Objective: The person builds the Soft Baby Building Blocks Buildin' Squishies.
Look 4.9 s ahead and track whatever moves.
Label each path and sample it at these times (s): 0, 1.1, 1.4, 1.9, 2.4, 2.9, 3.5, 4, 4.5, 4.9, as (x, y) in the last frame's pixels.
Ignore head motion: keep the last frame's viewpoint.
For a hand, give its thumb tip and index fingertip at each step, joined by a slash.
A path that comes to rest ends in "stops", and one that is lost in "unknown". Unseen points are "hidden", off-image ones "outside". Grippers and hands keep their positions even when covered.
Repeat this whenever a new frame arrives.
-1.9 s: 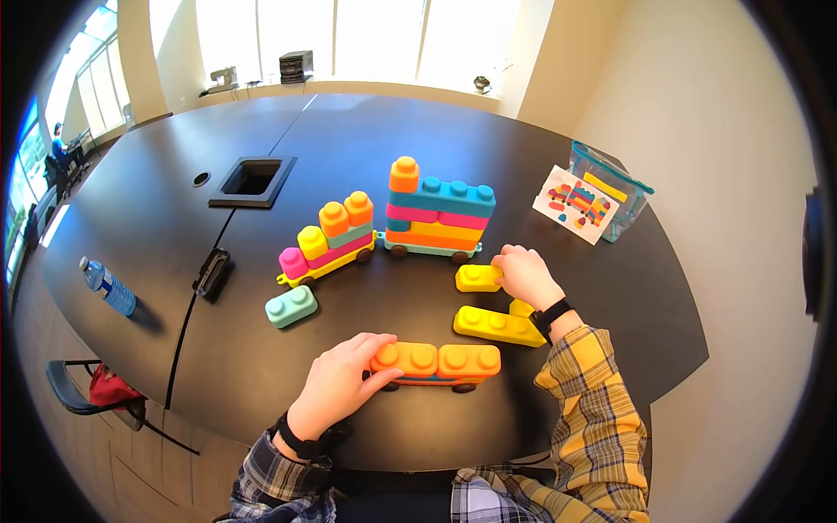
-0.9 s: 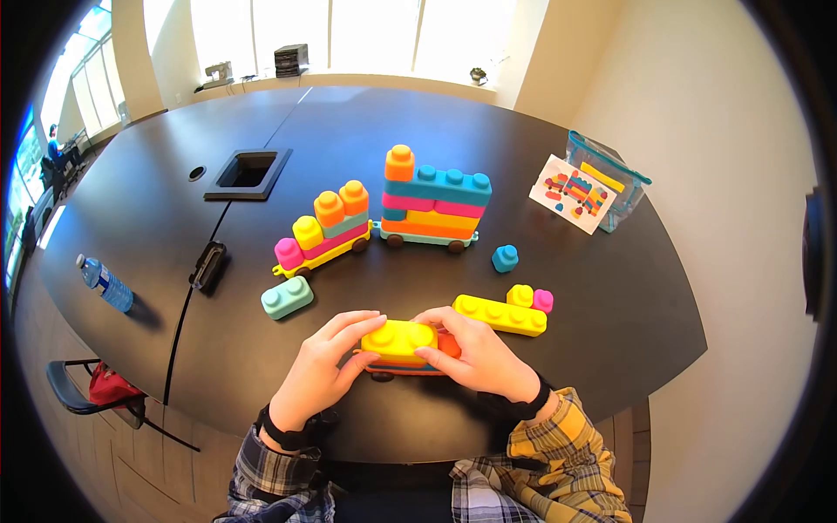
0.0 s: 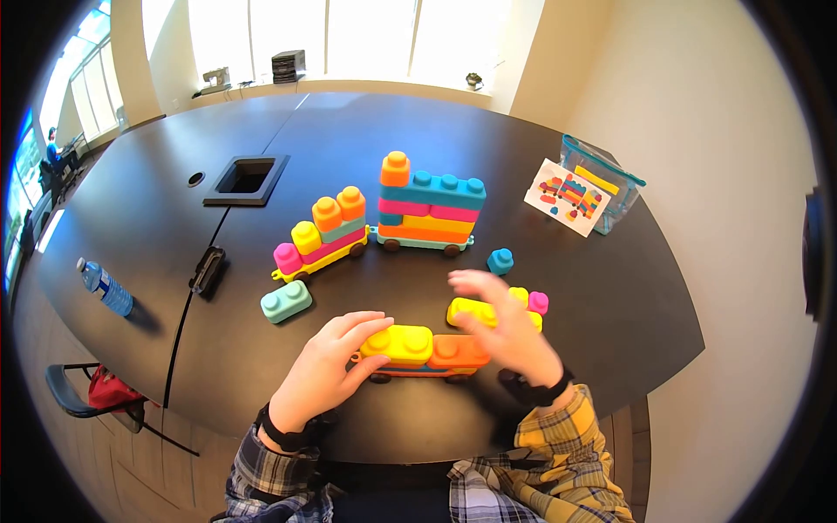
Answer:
yellow one-stud block: (518, 297) (448, 344) stops
blue one-stud block: (500, 261) (500, 261) (500, 261) (500, 261) (500, 261) (501, 253) (480, 342) (478, 343) (469, 357) (469, 357)
right hand: (456, 312)/(458, 283) (448, 353)/(450, 325) (447, 354)/(445, 324) (444, 353)/(444, 327) (501, 271)/(498, 246) (504, 263)/(498, 241) (480, 363)/(474, 323) (474, 364)/(471, 322) (493, 345)/(495, 305) (533, 324)/(540, 310)

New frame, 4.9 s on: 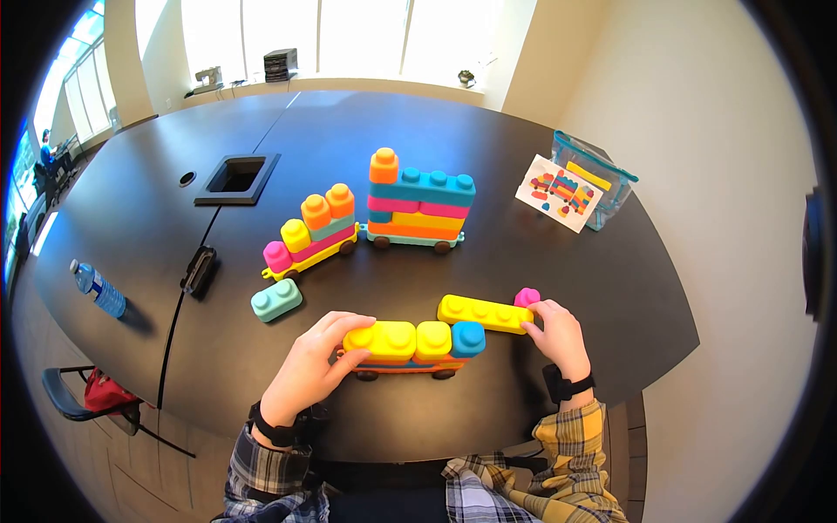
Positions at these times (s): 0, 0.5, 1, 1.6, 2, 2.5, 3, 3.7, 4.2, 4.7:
long yellow four-stud block: (485, 314) (457, 291) (414, 329) (415, 327) (412, 327) (414, 328) (418, 339) (414, 344) stops
mint two-stud block: (276, 299) (276, 299) (276, 299) (276, 299) (276, 299) (283, 290) (424, 312) (415, 319) stops
pink one-stud block: (526, 298) (526, 298) (526, 298) (526, 298) (526, 298) (526, 298) (526, 298) (526, 298) (525, 300) (485, 321)
left hand: (362, 350)/(367, 318) (339, 326)/(338, 275) (353, 336)/(354, 304) (356, 332)/(352, 302) (305, 306)/(302, 271) (276, 307)/(269, 276) (405, 331)/(423, 290) (390, 348)/(391, 272) (351, 337)/(346, 300) (356, 337)/(350, 302)
right hand: (525, 320)/(532, 306) (520, 305)/(527, 288) (475, 333)/(483, 311) (470, 335)/(478, 309) (469, 335)/(476, 309) (468, 337)/(475, 308) (466, 338)/(473, 309) (487, 325)/(491, 287) (525, 302)/(525, 280) (485, 337)/(481, 295)

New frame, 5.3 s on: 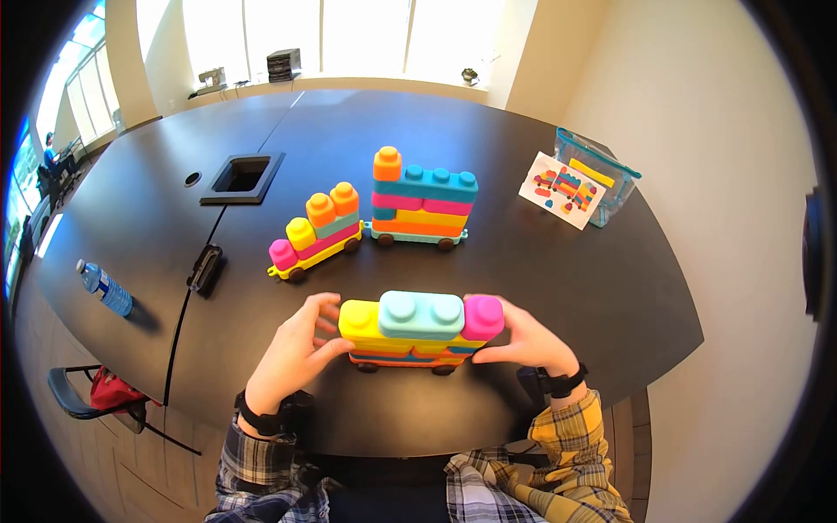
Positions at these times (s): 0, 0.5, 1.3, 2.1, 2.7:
yellow two-stud block: (383, 346) (436, 307) (493, 248) stops
yellow one-stud block: (430, 348) (482, 329) (519, 274) (518, 267) (518, 267)
blue one-stud block: (462, 349) (511, 339) (538, 291) (539, 281) (539, 281)
long yellow four-stud block: (416, 339) (477, 310) (519, 257) (521, 248) (521, 248)
mint two-stud block: (421, 314) (500, 285) (531, 233) (535, 225) (535, 225)
pink one-stud block: (483, 316) (549, 308) (562, 266) (566, 256) (566, 256)
orange toy train wagon with blocks: (408, 360) (456, 337) (504, 282) (502, 274) (502, 274)
left hand: (350, 336)/(342, 301) (410, 308)/(403, 292) (470, 260)/(470, 226) (198, 313)/(209, 343) (88, 358)/(109, 371)
right hand: (473, 356)/(466, 293) (489, 358)/(489, 306) (520, 307)/(530, 276) (624, 320)/(629, 309) (698, 371)/(691, 362)

